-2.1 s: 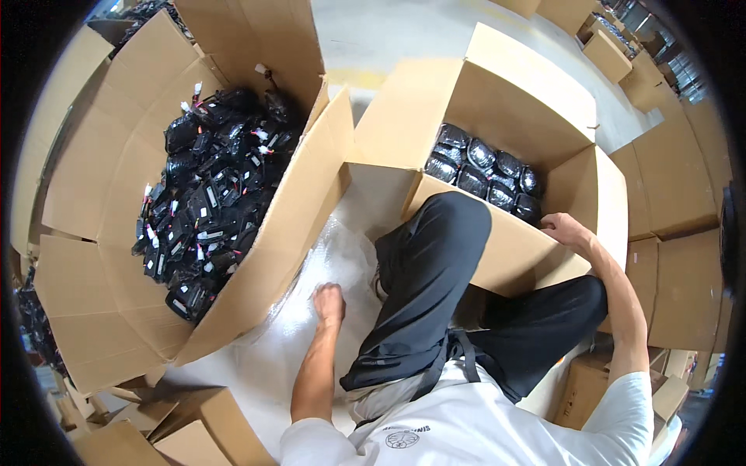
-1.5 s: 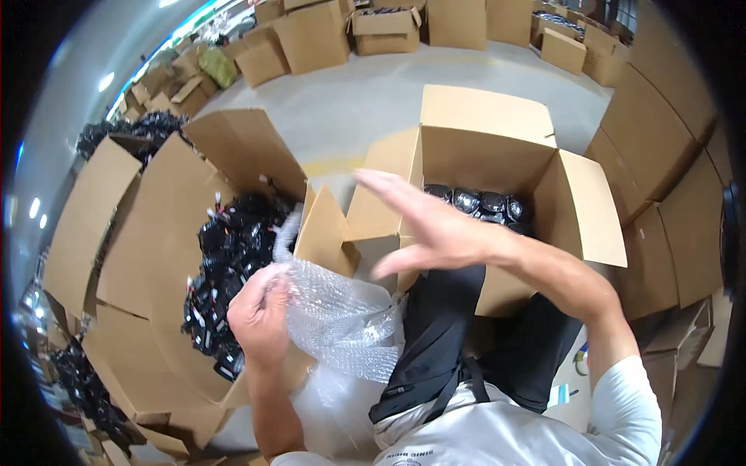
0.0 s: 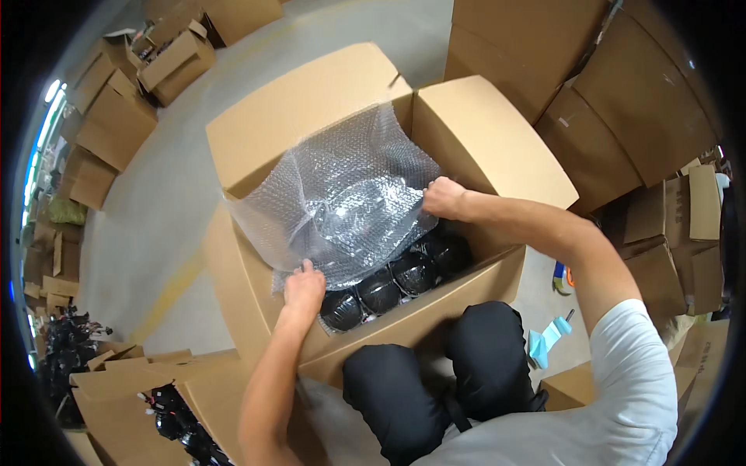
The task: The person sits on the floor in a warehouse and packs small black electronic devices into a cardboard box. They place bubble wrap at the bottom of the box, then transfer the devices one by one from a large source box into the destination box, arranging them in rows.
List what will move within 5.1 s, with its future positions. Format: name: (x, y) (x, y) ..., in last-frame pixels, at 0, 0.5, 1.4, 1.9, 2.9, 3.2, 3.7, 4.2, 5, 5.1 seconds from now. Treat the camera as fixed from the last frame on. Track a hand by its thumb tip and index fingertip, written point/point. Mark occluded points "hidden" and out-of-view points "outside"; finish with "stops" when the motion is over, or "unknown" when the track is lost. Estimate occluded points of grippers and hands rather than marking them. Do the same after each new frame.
bubble wrap sheet: (340, 204) (358, 232) (367, 242) stops
black wired device: hidden hidden hidden hidden hidden hidden hidden hidden (166, 430) (186, 433)
black wired device: hidden hidden hidden hidden hidden hidden (165, 430) (185, 442) hidden hidden
left hand: (311, 285)/(309, 278) (349, 286)/(336, 279) (360, 294)/(356, 289) (187, 429)/(182, 431) (165, 399)/(166, 403) (167, 395)/(168, 397) (172, 382)/(173, 379) (187, 407)/(184, 407) unknown
right hand: (436, 207)/(439, 205) (444, 246)/(446, 243) (444, 245)/(442, 227) (438, 244)/(443, 242) (444, 251)/(447, 246) (450, 252)/(454, 247) (454, 253)/(457, 247) (445, 251)/(447, 245) (228, 399)/(152, 349) (230, 413)/(153, 362)

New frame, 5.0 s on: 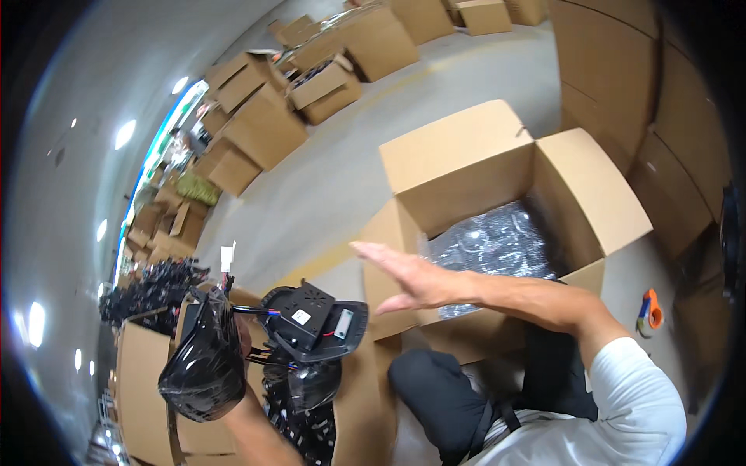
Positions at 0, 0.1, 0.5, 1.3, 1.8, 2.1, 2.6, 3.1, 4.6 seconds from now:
black wired device: (315, 323) (355, 305) (473, 156) (440, 246) stops
black wired device: (204, 361) (227, 331) (375, 266) (355, 286) (357, 268) (365, 258) (407, 253) (481, 223) (463, 231)
black wired device: hidden hidden (435, 269) (411, 276) (413, 269) (418, 271) (441, 278) (435, 259) (466, 201)
black wired device: hidden hidden (445, 292) (427, 311) (429, 297) (435, 290) (449, 296) (444, 287) (410, 259)
left hand: (201, 317)/(212, 307) (228, 298)/(248, 280) (399, 241)/(380, 211) (349, 271)/(362, 261) (352, 264)/(369, 252) (359, 256)/(372, 244) (403, 249)/(413, 241) (365, 249)/(380, 241) (358, 239)/(371, 239)
right hand: (386, 307)/(361, 248) (395, 301)/(376, 242) (500, 132)/(479, 136) (440, 232)/(440, 238) (443, 233)/(446, 226) (473, 310)/(474, 307) (442, 252)/(406, 215) (473, 227)/(477, 229) (473, 184)/(469, 189)

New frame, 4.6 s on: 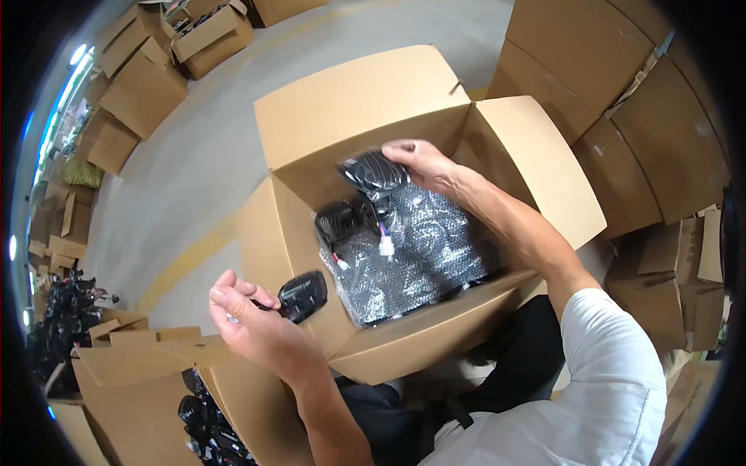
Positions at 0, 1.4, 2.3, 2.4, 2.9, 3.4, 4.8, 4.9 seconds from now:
black wired device: (375, 172) (408, 188) stops
black wired device: (302, 296) (431, 165) (446, 172) stops
black wired device: hidden hidden hidden hidden hidden hidden (265, 340) (333, 250)
black wired device: hidden hidden hidden hidden hidden hidden (145, 324) (158, 303)
left hand: (212, 289)/(236, 274) (255, 290)/(280, 259) (293, 315)/(301, 307) (260, 363)/(266, 353) (235, 405)/(206, 402) (224, 403)/(212, 397) (158, 371)/(151, 355) (173, 337)/(168, 325)
right hand: (389, 151)/(381, 156) (432, 145)/(430, 152) (382, 297)/(375, 282) (378, 356)/(358, 325) (382, 361)/(352, 333) (380, 360)/(354, 335) (320, 334)/(283, 285) (363, 257)/(354, 229)

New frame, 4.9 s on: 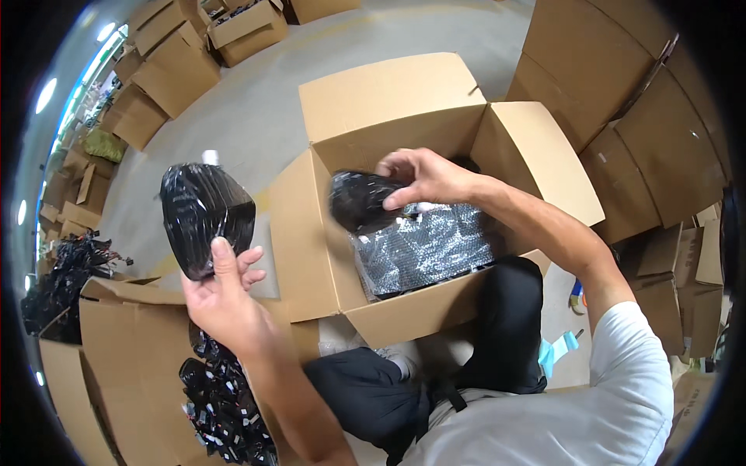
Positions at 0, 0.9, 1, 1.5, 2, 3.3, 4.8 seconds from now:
black wired device: (364, 200) (373, 230) (374, 232) (376, 240) stops
black wired device: (207, 219) (356, 213) (369, 224) (414, 222) (407, 234) stops
black wired device: hidden hidden hidden hidden hidden (191, 410) (443, 225)
black wired device: hidden hidden hidden hidden hidden (132, 388) (480, 183)
left hand: (220, 242)/(214, 237) (341, 228)/(339, 229) (359, 234)/(351, 229) (332, 241)/(305, 224) (324, 261)/(301, 244) (155, 433)/(145, 413) (361, 205)/(336, 194)
right hand: (387, 210)/(381, 189) (378, 193)/(358, 187) (395, 234)/(367, 211) (422, 218)/(425, 222) (429, 233)/(446, 234) (423, 236)/(414, 222) (474, 176)/(476, 177)

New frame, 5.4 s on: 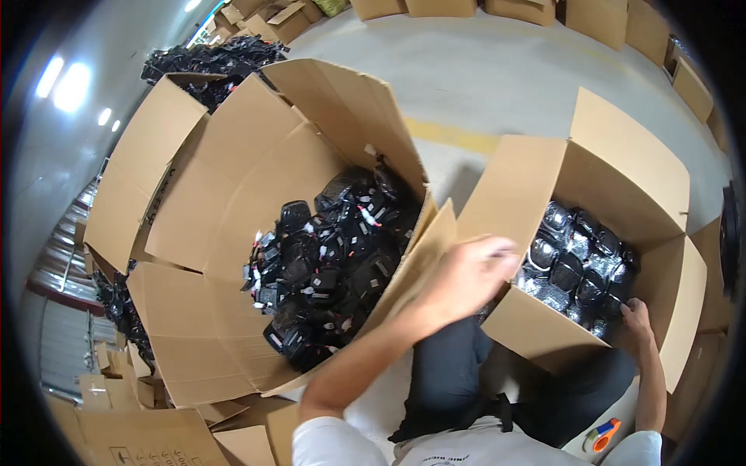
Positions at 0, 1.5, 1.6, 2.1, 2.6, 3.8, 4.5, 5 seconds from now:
black wired device: hidden hidden hidden (521, 134) (707, 254) (531, 287) stops
black wired device: hidden hidden hidden hidden (641, 264) (567, 181) (595, 195) (641, 213)
black wired device: hidden hidden hidden (488, 263) (596, 296) (570, 235) (592, 257) (569, 233)
left hand: (507, 256)/(506, 244) (254, 259)/(254, 256) (248, 248)/(248, 243) (470, 209)/(485, 177) (614, 257)/(614, 240) (561, 192)/(549, 201) (563, 186)/(564, 209) (570, 191)/(562, 198)
right hand: (623, 308)/(626, 309) (611, 332)/(616, 330) (614, 332)/(618, 329) (600, 307)/(632, 281) (700, 271)/(709, 233) (539, 269)/(532, 275) (564, 256)/(552, 259) (648, 225)/(640, 210)

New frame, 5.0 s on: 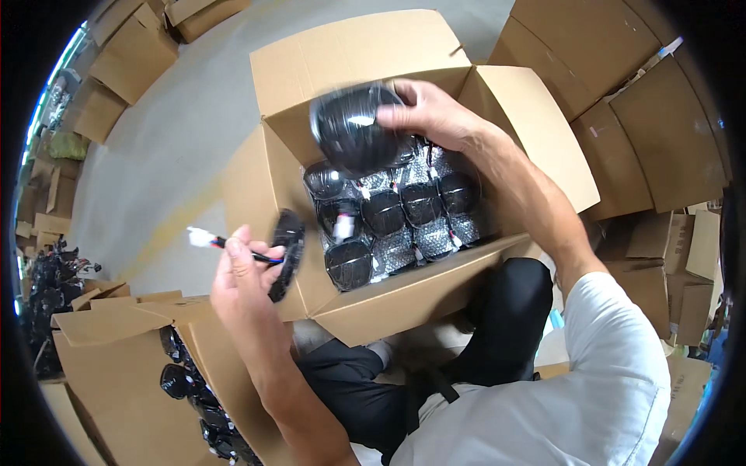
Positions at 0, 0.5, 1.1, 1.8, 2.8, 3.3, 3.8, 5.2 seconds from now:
black wired device: (359, 128) (394, 257) (391, 254) (391, 254) (391, 254) (391, 254) hidden hidden
black wired device: (286, 254) (293, 253) (326, 210) (439, 242) (437, 227) (437, 227) hidden hidden
black wired device: hidden hidden hidden hidden (235, 424) (177, 421) (396, 245) hidden
left hand: (229, 239)/(250, 230) (219, 234)/(244, 222) (216, 231)/(259, 201) (295, 214)/(304, 201) (244, 425)/(237, 419) (183, 437)/(182, 436) (315, 269)/(292, 239) (412, 299)/(392, 275)
right hand: (383, 128)/(370, 116) (399, 242)/(399, 245) (382, 195)/(331, 210) (440, 224)/(437, 228) (480, 219)/(479, 210) (456, 230)/(444, 202) (430, 278)/(399, 210) (481, 233)/(471, 213)

